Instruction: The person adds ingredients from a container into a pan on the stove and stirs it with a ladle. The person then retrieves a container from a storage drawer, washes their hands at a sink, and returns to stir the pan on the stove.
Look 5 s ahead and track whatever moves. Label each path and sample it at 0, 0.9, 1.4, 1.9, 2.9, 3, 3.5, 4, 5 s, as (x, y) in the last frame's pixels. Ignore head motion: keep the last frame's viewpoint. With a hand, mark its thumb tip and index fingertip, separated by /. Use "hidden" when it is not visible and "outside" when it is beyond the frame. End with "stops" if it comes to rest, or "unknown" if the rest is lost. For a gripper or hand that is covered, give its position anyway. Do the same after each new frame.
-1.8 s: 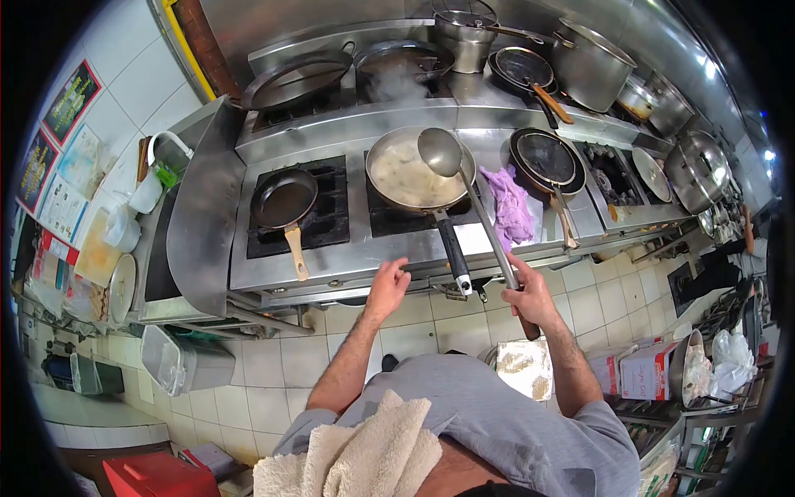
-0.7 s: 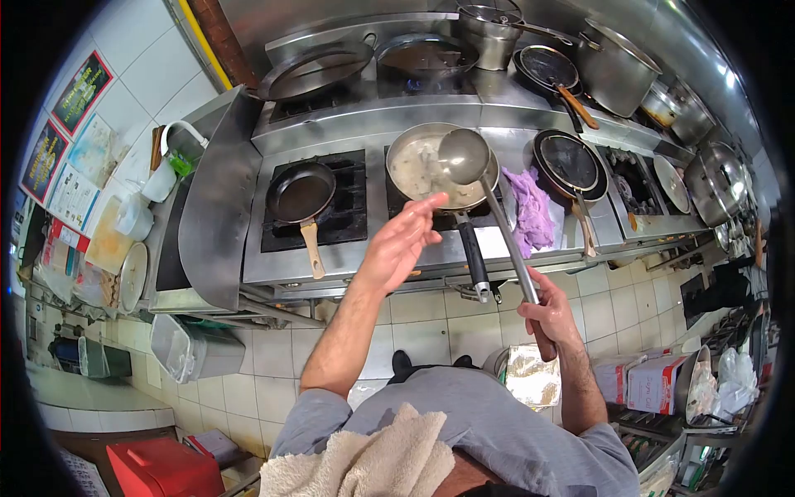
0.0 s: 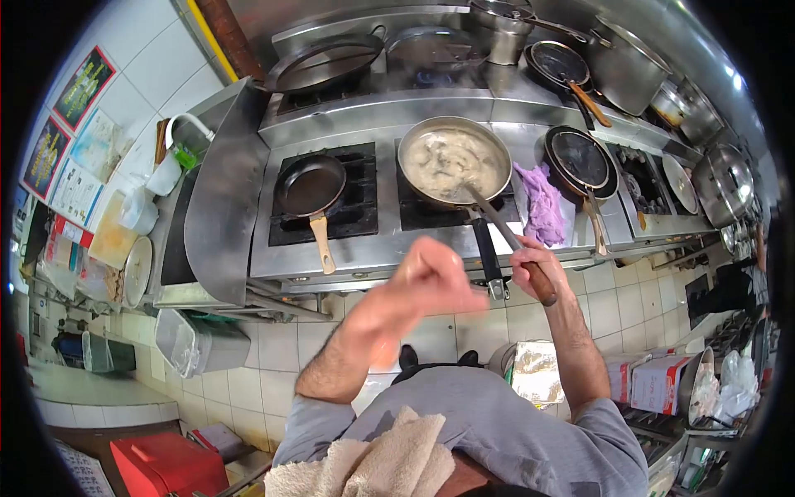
long metal ladle with wooden handle: (492, 216) (513, 192) (480, 221) (490, 224) (501, 186) (503, 188) (493, 218) (508, 202) (484, 218)
left hand: (377, 363)/(476, 307) (389, 313)/(388, 305) (316, 347)/(316, 348) (170, 247)/(167, 245) (181, 212)/(174, 227) (180, 213)/(174, 227) (181, 214)/(176, 228) (181, 218)/(176, 232) (179, 214)/(170, 222)
right hand: (518, 258)/(512, 238) (537, 257)/(538, 222) (506, 263)/(496, 242) (528, 309)/(524, 264) (545, 241)/(532, 213) (537, 242)/(531, 213) (519, 258)/(513, 237) (540, 277)/(537, 235) (507, 268)/(500, 247)

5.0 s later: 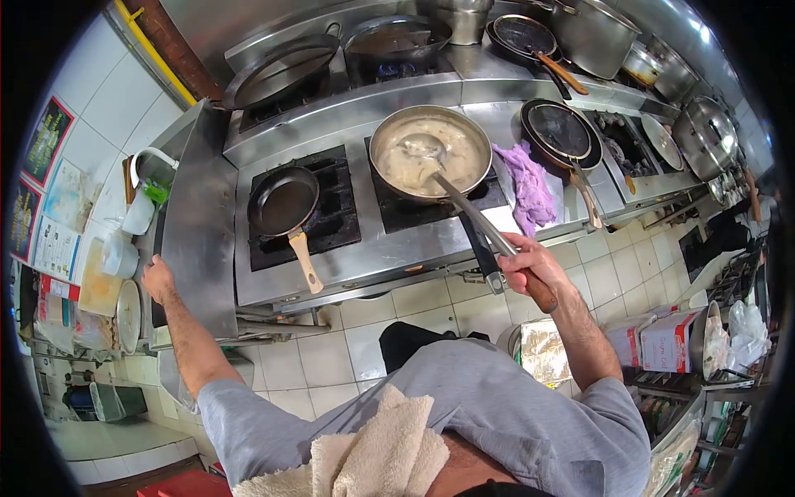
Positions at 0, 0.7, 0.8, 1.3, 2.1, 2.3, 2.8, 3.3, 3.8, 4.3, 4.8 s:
long metal ladle with wooden handle: (472, 211) (488, 167) (489, 169) (460, 201) (488, 179) (489, 176) (469, 209) (486, 188) (485, 176) (464, 195) (498, 218)
right hand: (505, 262)/(493, 239) (544, 238)/(529, 201) (537, 233)/(525, 198) (503, 250)/(487, 225) (534, 252)/(523, 208) (538, 243)/(526, 205) (513, 259)/(496, 240) (522, 270)/(513, 229) (521, 236)/(509, 201) (505, 254)/(488, 216) (575, 288)/(544, 243)

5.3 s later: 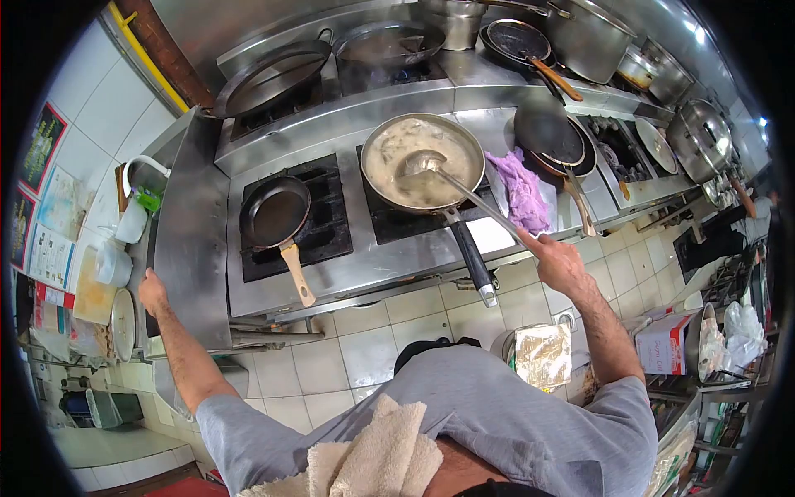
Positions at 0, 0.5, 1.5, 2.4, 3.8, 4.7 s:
long metal ladle with wooden handle: (482, 204) (482, 191) (475, 256) (472, 256) (444, 215) (465, 203)
left hand: (149, 268)/(148, 277) (148, 267)/(147, 277) (501, 212)/(499, 170) (446, 237)/(444, 224) (436, 275)/(428, 272) (434, 275)/(429, 269)
right hand: (551, 261)/(523, 230) (519, 241)/(509, 203) (458, 317)/(462, 282) (456, 267)/(458, 262) (456, 269)/(456, 244) (492, 290)/(493, 245)

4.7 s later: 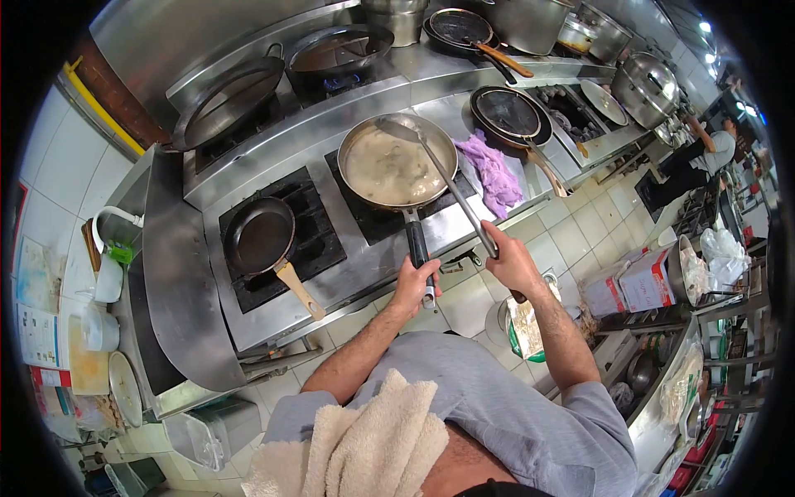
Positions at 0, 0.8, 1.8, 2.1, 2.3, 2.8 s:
long metal ladle with wooden handle: (453, 189) (436, 214) (421, 203) (412, 210) (416, 210) (452, 200)
left hand: (437, 261)/(430, 256) (435, 265)/(426, 260) (152, 277)/(142, 272) (140, 293)/(125, 289) (141, 281)/(125, 277) (135, 269)/(120, 269)
right hand: (494, 261)/(487, 221) (469, 279)/(460, 248) (441, 250)/(436, 225) (450, 268)/(440, 241) (446, 283)/(443, 248) (477, 270)/(478, 228)

